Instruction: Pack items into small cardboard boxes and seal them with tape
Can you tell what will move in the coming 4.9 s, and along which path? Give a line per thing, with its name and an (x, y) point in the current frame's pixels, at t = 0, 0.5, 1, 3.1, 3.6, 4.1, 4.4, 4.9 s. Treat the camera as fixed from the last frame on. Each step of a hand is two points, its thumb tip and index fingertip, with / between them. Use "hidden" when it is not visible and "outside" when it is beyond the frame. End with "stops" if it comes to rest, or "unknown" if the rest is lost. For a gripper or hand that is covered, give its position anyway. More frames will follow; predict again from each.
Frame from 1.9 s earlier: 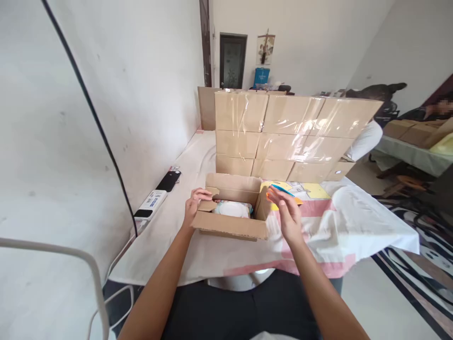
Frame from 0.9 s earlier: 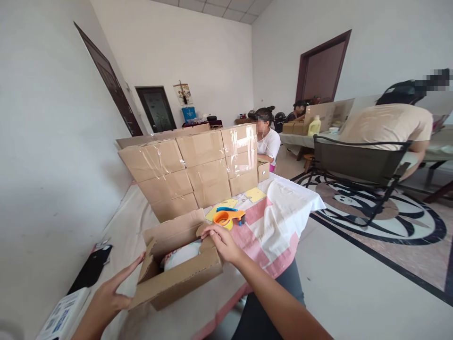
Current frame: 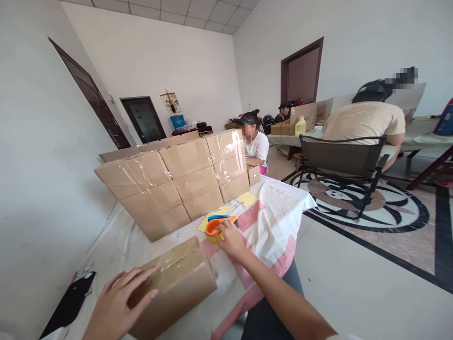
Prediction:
small cardboard box: (172, 285) (175, 280) (175, 273) (179, 264) stops
orange and blue tape dispenser with yellow roll: (219, 226) (226, 215) (229, 213) (234, 217) (233, 212) stops
strip of clear tape: hidden hidden hidden (229, 248) (215, 260) (214, 260) (219, 245) (227, 242)
left hand: (154, 287)/(155, 271) (170, 278)/(162, 267) (166, 282)/(159, 268) (224, 259)/(227, 262) (214, 271)/(217, 269) (218, 266)/(218, 264) (208, 271)/(207, 270) (185, 266)/(167, 241)
right hand: (217, 233)/(216, 229) (213, 222)/(217, 223) (231, 197)/(228, 202) (233, 207)/(233, 208) (215, 252)/(214, 255) (215, 254)/(213, 255) (224, 228)/(225, 231) (223, 232)/(223, 234)

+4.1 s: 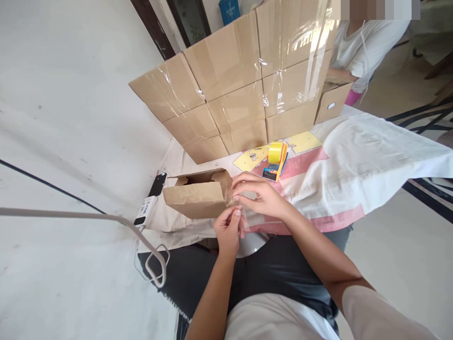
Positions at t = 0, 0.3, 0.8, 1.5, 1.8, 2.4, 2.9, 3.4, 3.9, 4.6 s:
small cardboard box: (198, 195) (198, 195) (203, 193) (197, 199) (195, 199) (215, 186) (216, 186) (215, 187) (213, 187) (211, 188)
strip of clear tape: (236, 202) (244, 190) (252, 192) (224, 186) (215, 188) (224, 176) (225, 177) (222, 177) (218, 181) (217, 182)
left hand: (240, 207)/(242, 204) (230, 207)/(232, 204) (211, 196)/(196, 170) (219, 203)/(210, 192) (218, 201)/(210, 193) (240, 189)/(223, 172) (233, 192)/(214, 173) (233, 193)/(215, 175) stops
right hand: (236, 199)/(233, 200) (252, 176)/(253, 180) (250, 180)/(251, 181) (220, 167)/(228, 160) (209, 171)/(217, 158) (219, 162)/(225, 152) (223, 168)/(226, 158) (220, 170)/(222, 161) (223, 183)/(217, 165) (227, 187)/(213, 166)

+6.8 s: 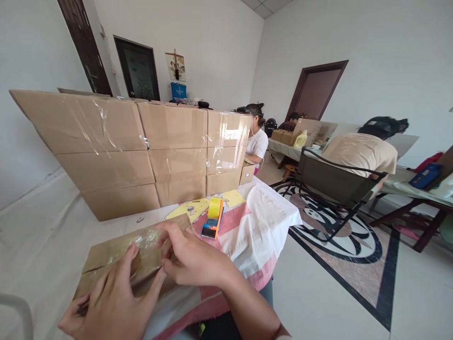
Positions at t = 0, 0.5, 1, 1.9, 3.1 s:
left hand: (156, 265)/(134, 247) (152, 266)/(136, 247) (152, 268)/(136, 247) (152, 268)/(137, 250) (144, 274)/(135, 249)
right hand: (169, 264)/(149, 231) (168, 265)/(154, 228) (166, 255)/(155, 231) (152, 229)/(151, 231) (156, 228)/(154, 230)

